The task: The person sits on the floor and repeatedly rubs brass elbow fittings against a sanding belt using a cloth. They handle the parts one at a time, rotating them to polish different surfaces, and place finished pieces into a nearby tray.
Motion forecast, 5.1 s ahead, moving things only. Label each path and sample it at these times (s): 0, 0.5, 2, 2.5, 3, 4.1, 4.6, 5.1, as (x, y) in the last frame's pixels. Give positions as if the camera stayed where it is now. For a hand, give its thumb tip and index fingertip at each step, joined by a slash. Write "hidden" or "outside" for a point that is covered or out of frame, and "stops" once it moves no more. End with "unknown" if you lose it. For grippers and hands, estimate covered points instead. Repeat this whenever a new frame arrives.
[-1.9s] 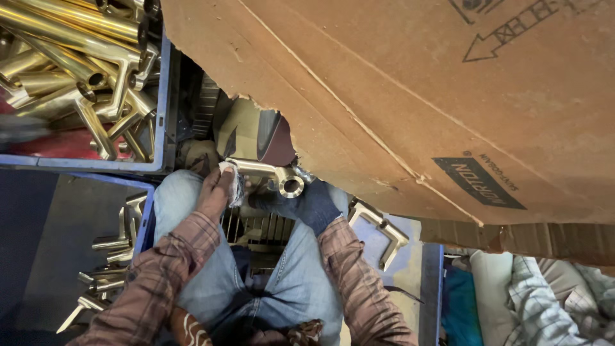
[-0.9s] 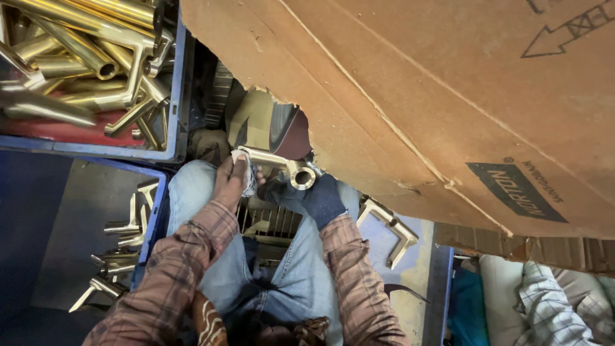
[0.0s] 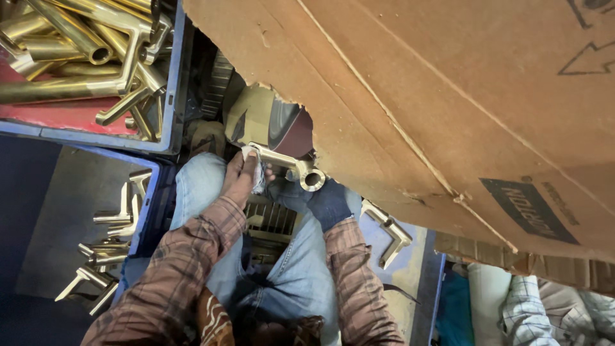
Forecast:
brass elbow fitting: (292, 164) (296, 167) (308, 225) (300, 238) (291, 225) (301, 172) (286, 167) (305, 174)
small grey-white cloth: (256, 168) (257, 171) (261, 223) (254, 234) (248, 224) (263, 179) (245, 176) (265, 180)
left hand: (253, 152)/(263, 153) (257, 156)/(266, 156) (261, 217)/(274, 206) (256, 226)/(272, 213) (252, 214)/(260, 202) (263, 163)/(268, 169) (243, 164)/(250, 163) (267, 165)/(269, 173)
right hand: (304, 185)/(306, 173) (305, 188)/(311, 178) (608, 286)/outside (416, 244)/(415, 224) (304, 239)/(304, 218) (314, 190)/(329, 183) (292, 180)/(296, 175) (325, 194)/(331, 186)

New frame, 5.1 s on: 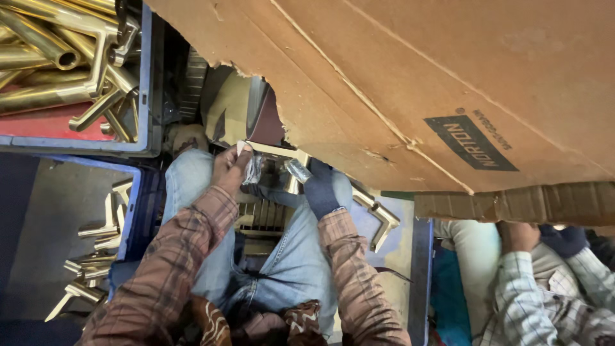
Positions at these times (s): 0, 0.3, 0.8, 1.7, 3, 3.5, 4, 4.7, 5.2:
brass elbow fitting: (286, 154) (297, 165) (260, 164) (263, 149) (274, 151) (280, 199) (286, 165) (292, 158) (289, 155)
small grey-white cloth: (250, 164) (259, 171) (219, 177) (227, 158) (243, 158) (229, 200) (248, 174) (260, 166) (260, 163)
left hand: (249, 150)/(253, 158) (260, 160)/(265, 163) (219, 175)/(227, 160) (227, 145)/(234, 147) (241, 133)/(253, 139) (232, 212)/(239, 181) (248, 171)/(256, 160) (259, 157)/(265, 159) (259, 149)/(263, 155)
right hand: (305, 168)/(311, 162) (302, 181)/(321, 182) (266, 178)/(284, 152) (263, 163)/(279, 150) (269, 161)/(287, 157) (282, 210)/(307, 180) (298, 180)/(313, 162) (302, 172)/(316, 160) (319, 174)/(318, 164)

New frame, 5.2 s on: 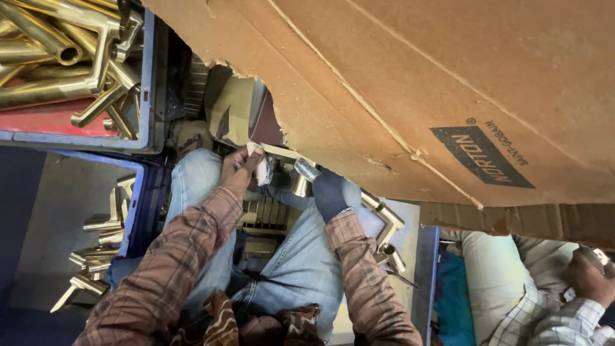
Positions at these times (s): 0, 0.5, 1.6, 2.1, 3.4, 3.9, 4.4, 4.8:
brass elbow fitting: (292, 157) (290, 158) (287, 154) (289, 153) (280, 154) (269, 151) (264, 151) (272, 147)
small grey-white cloth: (261, 164) (259, 163) (257, 162) (255, 163) (244, 164) (237, 161) stops
left hand: (261, 151)/(265, 156) (260, 149)/(264, 156) (255, 149)/(256, 152) (255, 153)/(259, 154) (242, 158)/(247, 153) (238, 147)/(244, 149) (234, 148)/(239, 155) (233, 150)/(238, 149)
right hand: (322, 177)/(321, 167) (313, 179)/(317, 173) (311, 173)/(313, 169) (309, 170)/(318, 163) (288, 168)/(305, 153) (281, 169)/(289, 161) (289, 172)/(291, 165) (284, 164)/(295, 150)

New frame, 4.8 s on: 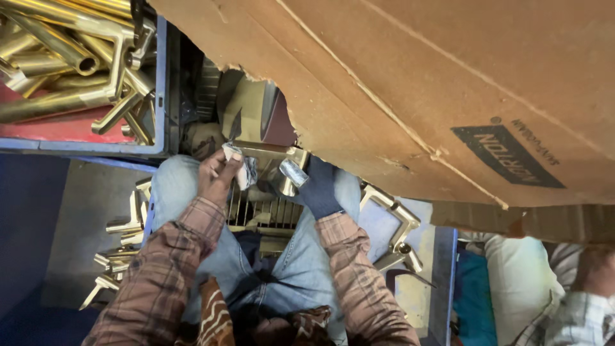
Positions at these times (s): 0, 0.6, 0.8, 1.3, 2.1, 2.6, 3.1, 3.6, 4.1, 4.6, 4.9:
brass elbow fitting: (278, 153) (279, 196) (285, 232) (275, 279) (266, 314) (303, 225) (296, 172) (294, 166) stops
small grey-white cloth: (241, 166) (239, 197) (246, 224) (238, 272) (277, 272) (260, 219) (267, 187) (269, 183) stops
left hand: (238, 157)/(243, 156) (236, 194)/(245, 181) (243, 222)/(256, 206) (244, 261)/(252, 244) (280, 291)/(295, 274) (261, 222)/(275, 205) (271, 188)/(277, 177) (275, 179)/(278, 175) (272, 174)/(276, 173) stops
right hand: (289, 170)/(301, 155) (299, 218)/(301, 206) (287, 260)/(294, 239) (267, 314)/(291, 278) (265, 340)/(266, 302) (299, 232)/(312, 210) (312, 189)/(320, 176) (324, 184)/(324, 171) (318, 181)/(318, 163) (295, 186)/(301, 161) (297, 184)/(302, 159)

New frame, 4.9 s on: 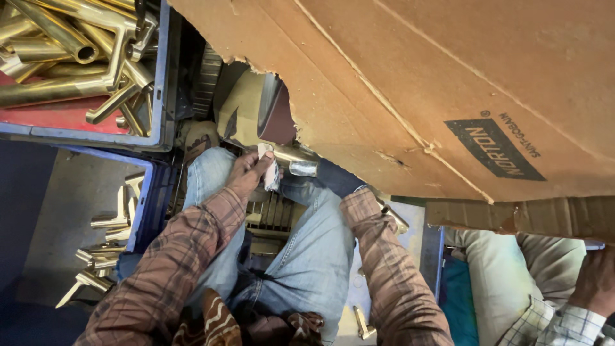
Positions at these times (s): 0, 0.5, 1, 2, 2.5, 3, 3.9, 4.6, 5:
brass elbow fitting: (291, 155) (286, 157) (299, 180) (263, 273) (268, 253) (277, 217) (266, 180) (264, 175) (266, 174)
small grey-white cloth: (269, 166) (267, 168) (262, 191) (255, 243) (265, 254) (265, 205) (257, 168) (257, 165) (260, 163)
left hand: (270, 157)/(276, 161) (269, 155)/(273, 161) (263, 185)/(269, 187) (259, 244)/(275, 234) (273, 262)/(272, 232) (273, 206)/(277, 192) (267, 165)/(269, 163) (266, 160)/(270, 157) (269, 158)/(272, 159)
right hand: (295, 172)/(302, 149) (307, 164)/(313, 143) (295, 202)/(306, 177) outside/(604, 271) (582, 265)/(603, 270) (293, 239)/(295, 223) (257, 203)/(267, 197) (261, 199)/(269, 193) (261, 198)/(269, 193)

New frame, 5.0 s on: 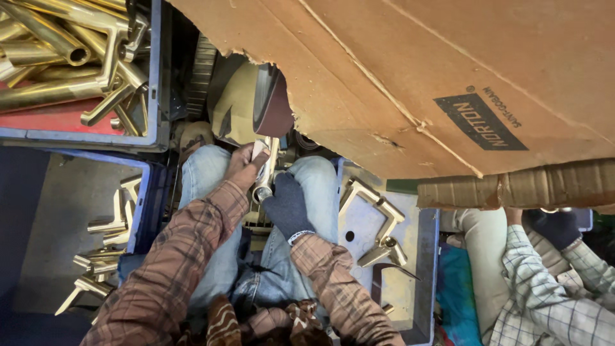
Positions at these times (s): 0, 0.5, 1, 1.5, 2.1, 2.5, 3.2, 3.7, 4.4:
brass elbow fitting: (267, 168) (264, 167) (262, 168) (241, 208) (100, 246) hidden hidden hidden hidden
small grey-white cloth: (260, 158) (255, 156) (254, 157) (257, 217) (74, 242) (75, 259) (141, 219) (313, 242) (252, 234)
brass elbow fitting: (357, 188) (357, 188) (357, 188) (357, 188) (357, 188) (357, 188) (374, 213) (359, 236) (289, 213)
left hand: (269, 153)/(272, 153) (263, 152)/(267, 151) (262, 153)/(266, 153) (256, 237)/(252, 214) (61, 245)/(42, 238) (93, 245)/(91, 242) (147, 220)/(142, 206) (321, 250)/(322, 231) (258, 225)/(269, 221)
right hand: (263, 191)/(271, 186) (261, 191)/(270, 184) (259, 190)/(268, 184) (254, 234)/(250, 209) (348, 215)/(354, 201) (367, 209)/(367, 208) (378, 222)/(372, 225) (361, 252)/(366, 237) (416, 253)/(413, 251)

